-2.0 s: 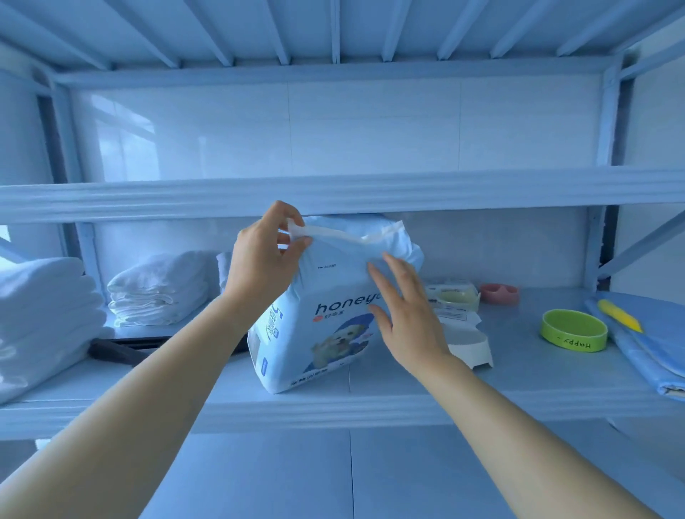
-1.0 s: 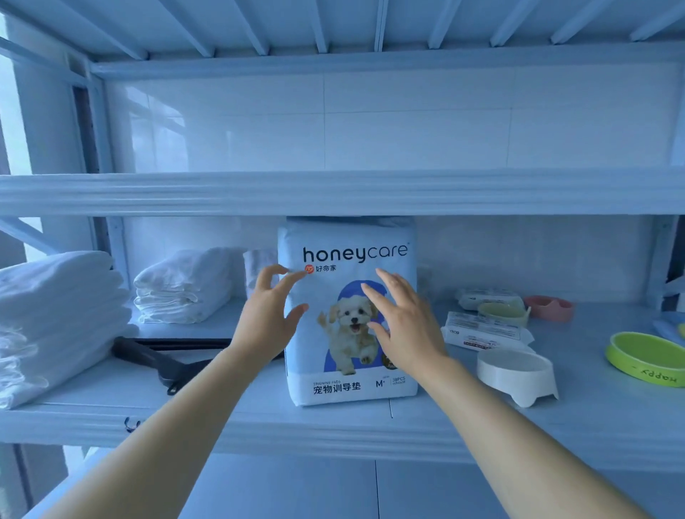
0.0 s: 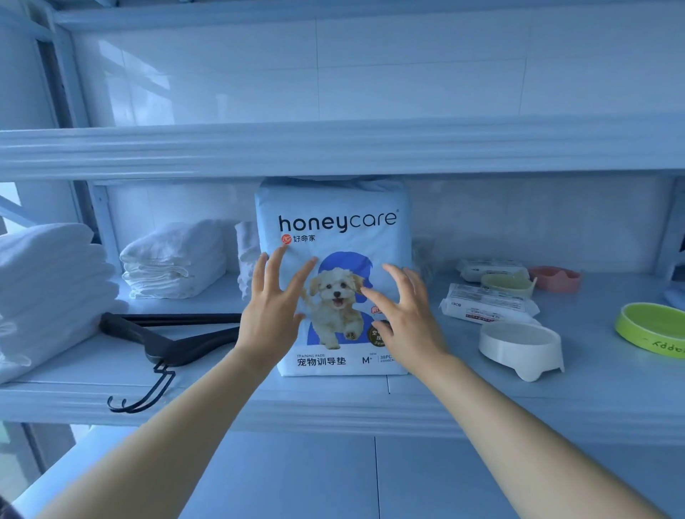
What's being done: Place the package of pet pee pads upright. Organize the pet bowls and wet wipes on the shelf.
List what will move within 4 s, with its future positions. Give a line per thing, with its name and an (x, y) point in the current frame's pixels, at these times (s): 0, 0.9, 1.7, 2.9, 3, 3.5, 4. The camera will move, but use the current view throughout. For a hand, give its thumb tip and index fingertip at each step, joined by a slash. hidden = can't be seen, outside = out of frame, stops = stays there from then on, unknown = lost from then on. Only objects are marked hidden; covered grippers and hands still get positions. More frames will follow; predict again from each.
white KOJIMA wet wipes pack: (489, 306) (489, 306) (489, 306) (497, 309) (503, 310) (511, 311) (521, 315)
left hand: (302, 316)/(312, 260) (451, 338)/(452, 309) (459, 293)/(458, 273) (454, 275)/(449, 256) (455, 276)/(449, 252) (480, 282)/(479, 257) (511, 303)/(505, 296)
right hand: (383, 325)/(366, 294) (477, 343)/(468, 326) (488, 288)/(484, 281) (500, 294)/(494, 291) (504, 294)/(499, 293) (519, 301)/(509, 300) (528, 309)/(515, 301)

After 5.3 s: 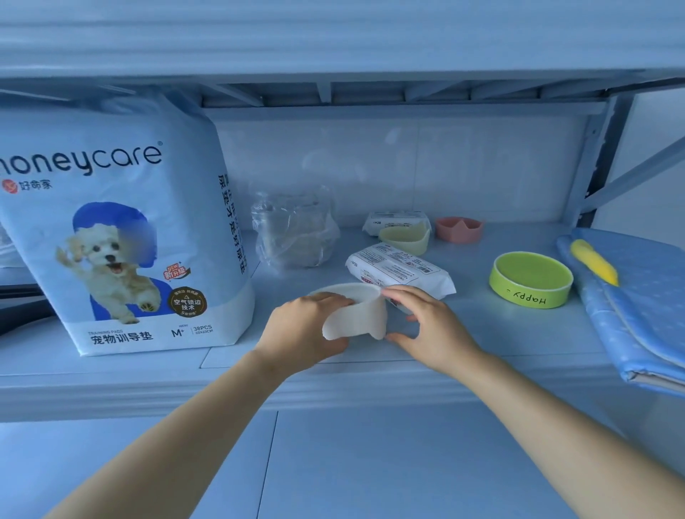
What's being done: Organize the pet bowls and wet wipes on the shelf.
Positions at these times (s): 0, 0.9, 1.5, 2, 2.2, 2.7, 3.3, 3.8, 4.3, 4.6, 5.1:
white pet bowl: (351, 310) (331, 278) (335, 298) (328, 307) (322, 310) stops
white KOJIMA wet wipes pack: (399, 272) (399, 272) (399, 272) (399, 272) (399, 272) (399, 272) (401, 275) (405, 275) (421, 278) (417, 261) (402, 265)
left hand: (344, 336)/(354, 300) (348, 272)/(308, 257) (317, 310)/(327, 300) (318, 329)/(321, 316) (321, 333)/(320, 321) (319, 316)/(321, 314) (392, 291)/(400, 268) (407, 305)/(415, 272) (405, 289)/(420, 253) (418, 251)/(413, 213) (381, 229)/(365, 197)
right hand: (386, 336)/(381, 290) (320, 311)/(328, 305) (350, 321)/(361, 319) (337, 325)/(341, 313) (337, 328)/(343, 315) (350, 310)/(351, 297) (410, 313)/(414, 268) (428, 303)/(417, 274) (437, 275)/(433, 259) (443, 269)/(458, 227) (413, 276)/(419, 241)

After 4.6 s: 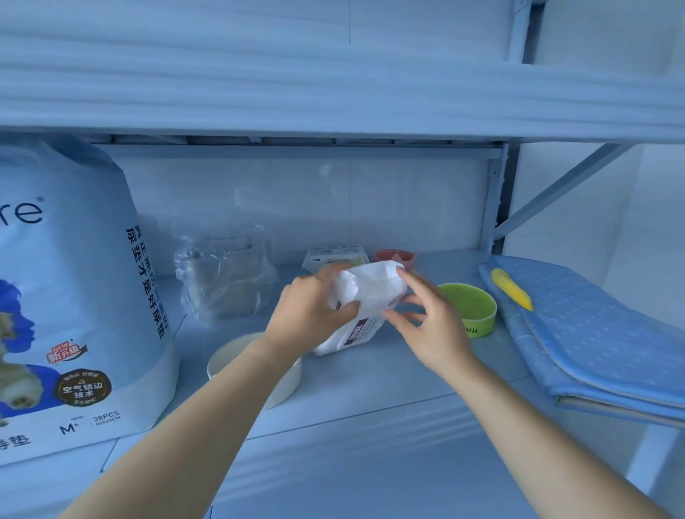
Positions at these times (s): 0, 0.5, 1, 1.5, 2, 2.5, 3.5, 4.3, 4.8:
white KOJIMA wet wipes pack: (359, 305) (344, 307) (343, 329) (332, 327) stops
small cream pet bowl: (343, 275) (343, 275) (343, 275) (343, 275) (345, 276) (356, 285) stops
left hand: (358, 297)/(350, 259) (320, 272)/(301, 240) (319, 295)/(329, 285) (302, 288)/(307, 277) (320, 282)/(326, 275) (334, 282)/(341, 273) (330, 259)/(333, 246) (319, 269)/(333, 247) (324, 260)/(329, 239)
right hand: (384, 312)/(394, 270) (356, 320)/(358, 283) (350, 295)/(354, 280) (364, 275)/(351, 264) (363, 281)/(350, 270) (348, 291)/(347, 280) (353, 255)/(351, 246) (350, 257)/(347, 250) (352, 241)/(351, 231)

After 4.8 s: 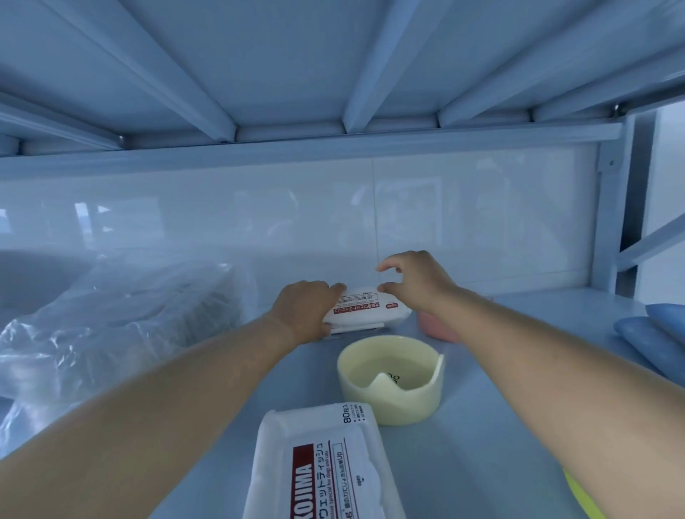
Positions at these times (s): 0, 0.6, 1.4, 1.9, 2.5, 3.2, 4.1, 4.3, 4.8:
white KOJIMA wet wipes pack: (364, 309) (324, 318) (317, 325) (325, 319) (315, 324) stops
small cream pet bowl: (391, 378) (391, 378) (391, 378) (391, 378) (395, 377) (411, 383) (394, 373) stops
small pink pet bowl: (439, 325) (439, 325) (439, 325) (439, 325) (473, 338) (490, 354) stops
lime green Happy pet bowl: (586, 498) (586, 498) (586, 498) (586, 498) (586, 498) (645, 484) outside outside outside
left hand: (330, 320)/(340, 283) (309, 293)/(309, 282) (314, 342)/(325, 322) (338, 328)/(339, 306) (399, 342)/(399, 334) (445, 388)/(446, 361) outside/(627, 513) outside outside
right hand: (377, 285)/(376, 268) (352, 321)/(357, 307) (343, 331)/(345, 317) (412, 306)/(401, 299) (477, 338)/(482, 343) (576, 427)/(548, 387) outside/(642, 490) outside outside

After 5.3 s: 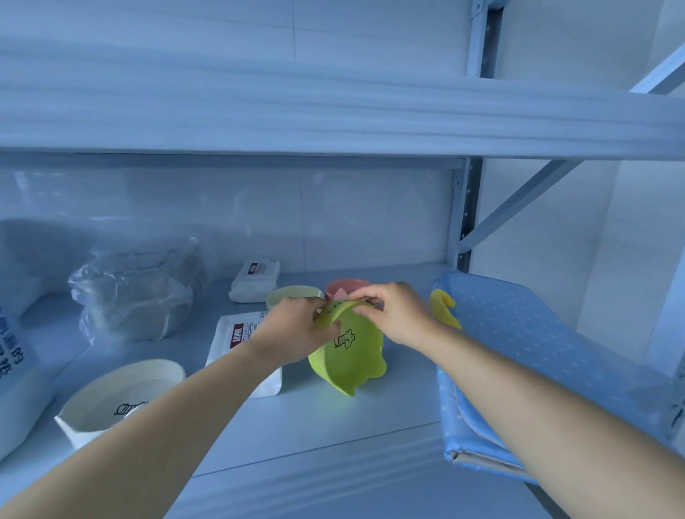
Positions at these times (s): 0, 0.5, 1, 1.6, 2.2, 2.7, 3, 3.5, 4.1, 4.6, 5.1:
lime green Happy pet bowl: (348, 347) (339, 338) (346, 367) (348, 367) (336, 368) stops
folded blue dotted mat: (535, 364) (535, 364) (535, 364) (535, 364) (535, 364) (535, 364) (535, 364) (518, 364) (516, 363) (509, 360) (513, 357)
left hand: (338, 322)/(332, 324) (309, 312)/(327, 294) (324, 336)/(333, 335) (339, 391)/(355, 374) (330, 393)/(338, 368) (359, 390)/(366, 358) (475, 428)/(481, 412) (544, 422)/(536, 380) (610, 425)/(579, 388) (593, 418)/(580, 380) (602, 443)/(602, 424)
right hand: (356, 309)/(346, 297) (378, 332)/(352, 319) (359, 385)/(358, 377) (362, 382)/(360, 374) (356, 390)/(352, 373) (404, 383)/(408, 341) (518, 407)/(517, 379) (570, 416)/(554, 377) (612, 413)/(579, 377) (610, 416)/(585, 383) outside/(642, 430)

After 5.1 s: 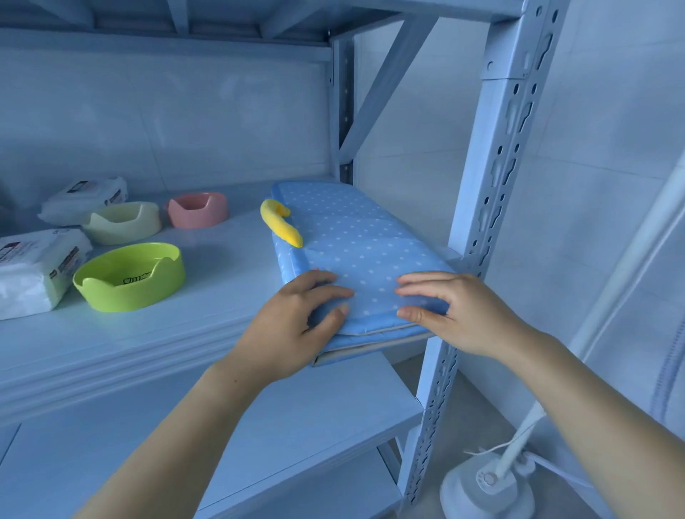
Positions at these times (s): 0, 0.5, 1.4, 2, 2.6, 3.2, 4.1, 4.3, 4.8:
folded blue dotted mat: (353, 255) (348, 254) (340, 243) (357, 226) stops
left hand: (341, 307)/(352, 292) (369, 344)/(372, 297) (423, 324)/(414, 280) (349, 309)/(341, 285) (72, 345)/(76, 323) outside outside/(17, 252) outside/(13, 251) outside
right hand: (401, 313)/(391, 293) (402, 350)/(385, 293) (457, 327)/(431, 276) (364, 295)/(354, 289) (107, 329)/(96, 328) outside outside outside/(8, 268) outside

